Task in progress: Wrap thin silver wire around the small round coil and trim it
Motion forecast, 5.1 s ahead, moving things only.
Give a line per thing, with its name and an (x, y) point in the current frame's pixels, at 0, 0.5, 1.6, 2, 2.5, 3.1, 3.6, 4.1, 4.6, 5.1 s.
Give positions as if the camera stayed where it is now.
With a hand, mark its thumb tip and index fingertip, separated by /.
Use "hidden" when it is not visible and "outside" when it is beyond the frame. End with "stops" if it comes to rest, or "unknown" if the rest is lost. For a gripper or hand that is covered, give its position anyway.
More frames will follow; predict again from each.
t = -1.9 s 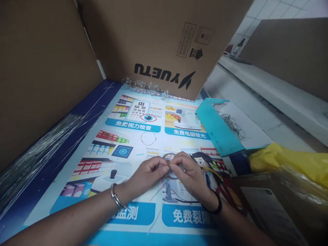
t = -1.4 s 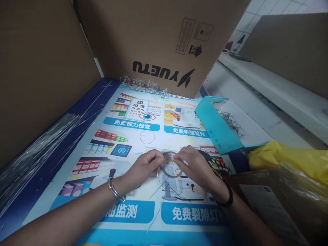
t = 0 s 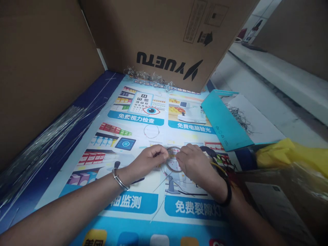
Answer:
thin silver wire: (168, 156) (168, 157) (169, 157) (169, 157) (169, 157) (174, 160) (173, 159) (173, 160) (174, 159) (172, 155)
left hand: (169, 155)/(167, 160) (170, 155)/(168, 160) (169, 156)/(167, 160) (169, 156)/(168, 161) (169, 156)/(168, 160) (172, 162)/(170, 168) (171, 161)/(170, 167) (172, 160)/(169, 167) (171, 160)/(169, 167) (170, 155)/(167, 162)

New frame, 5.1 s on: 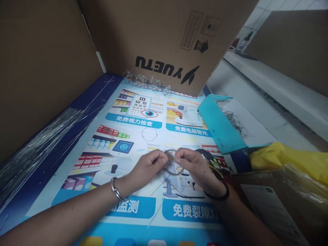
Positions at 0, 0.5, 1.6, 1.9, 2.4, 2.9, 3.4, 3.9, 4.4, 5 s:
thin silver wire: (170, 158) (158, 147) (158, 148) (159, 148) (162, 152) (172, 169) (175, 173) (175, 172) (175, 172) (170, 166)
left hand: (168, 158)/(165, 165) (159, 146)/(156, 150) (158, 146)/(157, 150) (159, 146)/(157, 150) (162, 151)/(160, 155) (172, 169)/(171, 176) (174, 172)/(172, 180) (173, 172)/(172, 180) (173, 172)/(171, 181) (170, 165)/(168, 172)
right hand: (175, 159)/(177, 163) (183, 158)/(183, 161) (157, 206)/(158, 211) (158, 206)/(159, 207) (174, 178)/(175, 183) (180, 169)/(182, 174) (180, 170)/(181, 175) (180, 170)/(181, 175) (178, 171)/(178, 176) (179, 165)/(180, 170)

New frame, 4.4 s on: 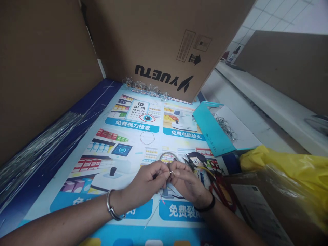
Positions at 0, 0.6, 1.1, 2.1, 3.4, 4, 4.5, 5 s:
thin silver wire: (171, 173) (167, 167) (149, 144) (148, 143) (164, 164) (165, 163) (165, 162) (168, 164)
left hand: (169, 173)/(167, 181) (166, 166)/(164, 173) (149, 143)/(147, 146) (148, 142)/(147, 146) (165, 163)/(160, 170) (164, 162)/(162, 167) (164, 163)/(163, 165) (167, 166)/(166, 170)
right hand: (174, 172)/(173, 176) (175, 166)/(176, 171) (159, 177)/(160, 181) (159, 170)/(160, 176) (168, 162)/(169, 167) (169, 163)/(165, 163) (169, 164)/(167, 164) (177, 159)/(177, 164)

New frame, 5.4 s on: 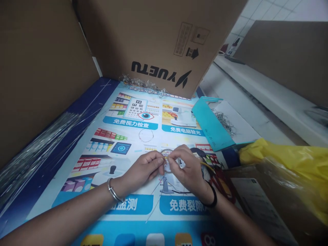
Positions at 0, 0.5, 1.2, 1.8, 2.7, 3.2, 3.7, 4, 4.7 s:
thin silver wire: (166, 159) (159, 154) (158, 155) (158, 158) (157, 160) (157, 164) (157, 166) (158, 163) (160, 163)
yellow-handled pliers: (206, 167) (206, 167) (198, 164) (196, 154) (175, 174) (176, 175) (176, 177) (176, 173) (178, 167)
left hand: (163, 158)/(163, 167) (158, 150)/(158, 158) (157, 150)/(157, 159) (158, 152)/(157, 161) (158, 152)/(159, 157) (159, 157)/(162, 160) (160, 159)/(163, 163) (161, 157)/(164, 162) (163, 156)/(164, 162)
right hand: (171, 157)/(170, 161) (203, 161)/(200, 162) (200, 171)/(195, 157) (197, 162)/(197, 155) (180, 166)/(172, 178) (178, 168)/(173, 185) (178, 169)/(172, 187) (177, 169)/(173, 184) (176, 168)/(177, 168)

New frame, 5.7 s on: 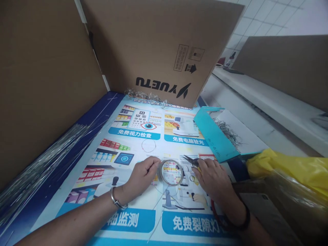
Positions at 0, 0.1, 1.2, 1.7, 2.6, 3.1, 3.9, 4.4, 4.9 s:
thin silver wire: (160, 165) (161, 166) (165, 171) (167, 174) (168, 177) (169, 175) (171, 174) (165, 174) (163, 173)
left hand: (158, 164)/(162, 166) (159, 164)/(162, 167) (160, 167)/(162, 171) (162, 173)/(165, 176) (163, 175)/(166, 175) (163, 174)/(167, 175) (167, 170)/(171, 180) (163, 166)/(165, 176) (162, 164)/(162, 177)
right hand: (194, 168)/(199, 166) (193, 168)/(198, 163) (172, 173)/(170, 179) (172, 176)/(170, 182) (174, 178)/(174, 185) (175, 177)/(176, 184) (178, 173)/(179, 174) (194, 175)/(194, 162) (206, 178)/(195, 163)

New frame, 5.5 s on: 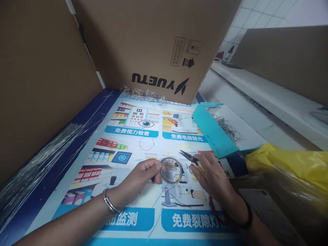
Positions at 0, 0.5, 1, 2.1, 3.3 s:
thin silver wire: (162, 172) (164, 173) (165, 176) (164, 177) (166, 178)
yellow-handled pliers: (195, 163) (184, 175) (186, 178) (185, 178) (187, 181)
left hand: (162, 164)/(164, 173) (163, 167)/(163, 177) (163, 171)/(162, 183) (163, 174)/(160, 183) (164, 175)/(164, 179)
right hand: (191, 166)/(193, 160) (182, 178)/(183, 169) (184, 181)/(184, 171) (185, 181)/(184, 172) (190, 183)/(187, 175)

